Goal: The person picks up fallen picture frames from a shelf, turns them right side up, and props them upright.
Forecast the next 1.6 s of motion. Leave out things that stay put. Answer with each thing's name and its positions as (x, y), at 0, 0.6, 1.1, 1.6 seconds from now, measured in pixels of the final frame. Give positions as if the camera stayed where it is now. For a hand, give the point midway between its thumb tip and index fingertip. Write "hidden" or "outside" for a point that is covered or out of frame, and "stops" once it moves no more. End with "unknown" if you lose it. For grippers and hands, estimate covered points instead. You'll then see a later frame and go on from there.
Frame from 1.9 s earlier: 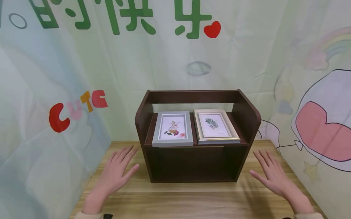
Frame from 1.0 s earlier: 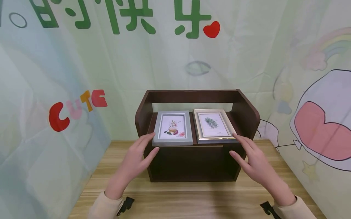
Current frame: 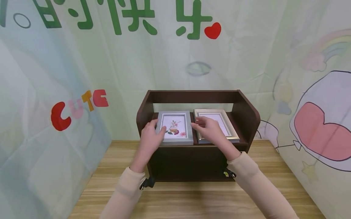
right hand: (187, 122) (181, 127) (184, 124) (184, 123)

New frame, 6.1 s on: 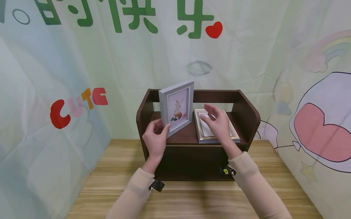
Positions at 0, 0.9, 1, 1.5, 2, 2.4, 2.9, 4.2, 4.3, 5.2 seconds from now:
left hand: (160, 122) (165, 123) (165, 124) (166, 124) (168, 124) (172, 127) (173, 129) stops
right hand: (196, 110) (190, 101) (188, 98) (180, 93) (174, 94) (173, 95) stops

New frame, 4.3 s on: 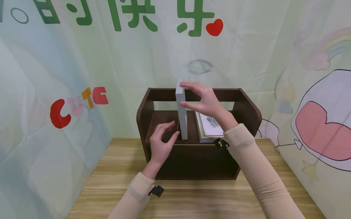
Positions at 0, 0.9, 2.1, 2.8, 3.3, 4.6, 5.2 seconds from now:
gray picture frame with floral print: (182, 109) (182, 109) (175, 110) (174, 110) (174, 110) (174, 107) (173, 107)
left hand: (170, 128) (173, 129) (156, 126) (153, 125) (155, 123) (169, 119) (165, 118)
right hand: (174, 96) (175, 96) (163, 96) (160, 97) (162, 96) (171, 100) (173, 100)

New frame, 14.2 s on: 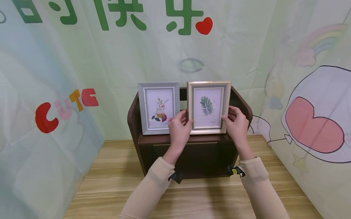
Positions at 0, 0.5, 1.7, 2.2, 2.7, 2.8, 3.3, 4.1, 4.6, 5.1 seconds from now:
left hand: (183, 114) (184, 114) (187, 118) (190, 120) (192, 122) (192, 121) (193, 122) (197, 124) (203, 125) (208, 127)
right hand: (218, 111) (219, 111) (220, 106) (223, 98) (216, 90) (213, 89) (202, 92) (202, 93) (206, 93) (210, 92)

